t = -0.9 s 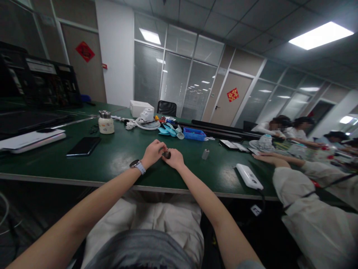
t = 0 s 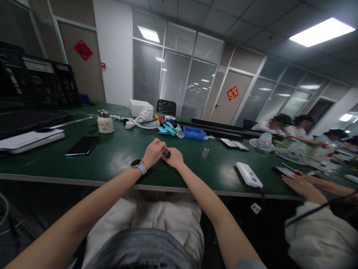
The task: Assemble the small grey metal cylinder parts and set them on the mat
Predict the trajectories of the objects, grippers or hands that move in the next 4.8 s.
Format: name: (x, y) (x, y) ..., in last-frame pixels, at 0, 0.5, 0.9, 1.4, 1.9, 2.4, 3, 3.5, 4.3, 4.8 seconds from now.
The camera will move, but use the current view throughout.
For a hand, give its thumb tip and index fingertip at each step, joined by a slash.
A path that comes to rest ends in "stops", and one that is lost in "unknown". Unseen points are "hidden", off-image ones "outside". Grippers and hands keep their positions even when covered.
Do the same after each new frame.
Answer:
small grey metal cylinder: (166, 153) (166, 153) (167, 153) (167, 152) (171, 150) (178, 150) stops
left hand: (164, 148)/(165, 150) (158, 147)/(159, 150) (157, 151)/(158, 153) (155, 147)/(158, 148) (155, 145)/(157, 146) (156, 147)/(158, 148) (156, 147)/(158, 148) stops
right hand: (162, 156)/(166, 153) (161, 156)/(166, 153) (161, 155)/(166, 153) (160, 155)/(166, 153) (166, 146)/(168, 154) (183, 143)/(176, 147) (181, 144)/(174, 145) stops

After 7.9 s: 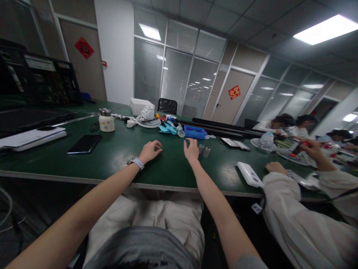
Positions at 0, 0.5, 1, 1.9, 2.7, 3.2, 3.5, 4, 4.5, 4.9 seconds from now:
small grey metal cylinder: (206, 152) (206, 152) (206, 152) hidden (206, 149) (194, 142) (165, 148) stops
left hand: (162, 150)/(162, 147) (167, 150)/(163, 146) (166, 146)/(161, 145) (167, 147)/(162, 147) (166, 148)/(162, 147) (166, 149)/(162, 146) (162, 148)/(160, 142) (167, 147)/(163, 137) (168, 146)/(164, 144) (164, 143)/(160, 143)
right hand: (185, 142)/(186, 140) (164, 151)/(162, 148) (195, 139)/(194, 137) (203, 145)/(202, 143) (207, 146)/(209, 148) (190, 138)/(191, 140) (160, 147)/(163, 146) (162, 152)/(167, 140) (162, 153)/(166, 142) (160, 152)/(166, 153)

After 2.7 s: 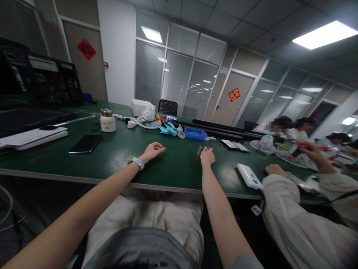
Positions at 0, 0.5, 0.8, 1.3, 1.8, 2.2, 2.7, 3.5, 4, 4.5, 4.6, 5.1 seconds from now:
small grey metal cylinder: (206, 150) (194, 143) (165, 149) (166, 150) (166, 151) (165, 151) (166, 150) (168, 151) stops
left hand: (167, 149)/(162, 148) (166, 149)/(162, 147) (163, 149)/(161, 143) (167, 148)/(164, 138) (168, 147)/(165, 145) (164, 144)/(160, 144) (159, 147)/(158, 147) (161, 149)/(160, 149) (162, 151)/(161, 151) stops
right hand: (206, 148)/(209, 150) (191, 140)/(191, 141) (160, 148)/(163, 147) (162, 153)/(167, 141) (162, 154)/(167, 143) (160, 153)/(166, 154) (161, 151)/(167, 154) (169, 145)/(169, 146) (173, 144)/(171, 146) stops

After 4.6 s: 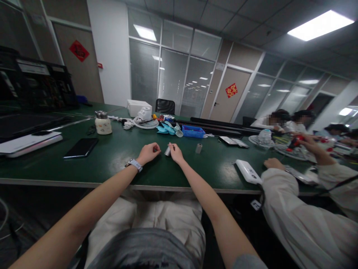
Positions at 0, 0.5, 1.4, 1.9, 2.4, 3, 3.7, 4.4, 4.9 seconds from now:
right hand: (170, 144)/(168, 146) (169, 144)/(168, 146) (169, 144)/(168, 146) (168, 145)/(168, 146) (164, 149)/(169, 146) (165, 149)/(169, 146) (165, 149)/(168, 146) (164, 150)/(168, 146) (162, 153)/(164, 148)

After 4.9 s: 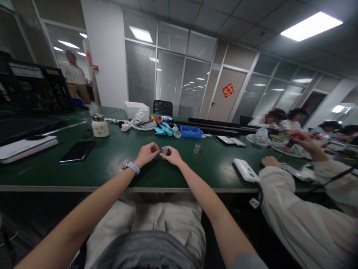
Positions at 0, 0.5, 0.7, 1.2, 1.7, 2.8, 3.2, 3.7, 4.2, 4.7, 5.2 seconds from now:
small grey metal cylinder: (197, 149) (197, 149) (197, 149) (197, 149) (197, 149) (196, 148) (196, 147) (188, 147) (162, 151) (162, 154) (159, 154)
small grey metal cylinder: (165, 151) (164, 153) (164, 153) (164, 152) (165, 153) hidden hidden (194, 147) stops
left hand: (160, 151)/(158, 150) (162, 147)/(158, 149) (162, 148)/(159, 149) (161, 147)/(158, 148) (162, 148)/(159, 150) (160, 147)/(158, 147) (160, 147)/(158, 148) (160, 148)/(159, 149) (159, 147)/(160, 146) (161, 147)/(161, 147) (159, 147)/(160, 139)
right hand: (160, 155)/(162, 150) (158, 157)/(161, 152) (158, 157)/(160, 151) (158, 157)/(160, 151) (158, 157)/(160, 151) (191, 147)/(198, 137) (191, 147)/(199, 146) (180, 152)/(187, 145) (159, 156)/(161, 148) (156, 158)/(158, 152) (154, 158)/(159, 151)

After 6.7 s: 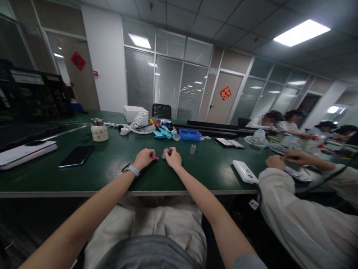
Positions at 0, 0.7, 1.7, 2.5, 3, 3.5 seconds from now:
small grey metal cylinder: (167, 153) (168, 153) (196, 152) stops
right hand: (165, 150)/(169, 150) (166, 151)/(170, 149) (192, 154)/(196, 150) (161, 159)/(161, 158) (201, 147)/(201, 147) (198, 148)/(197, 147)

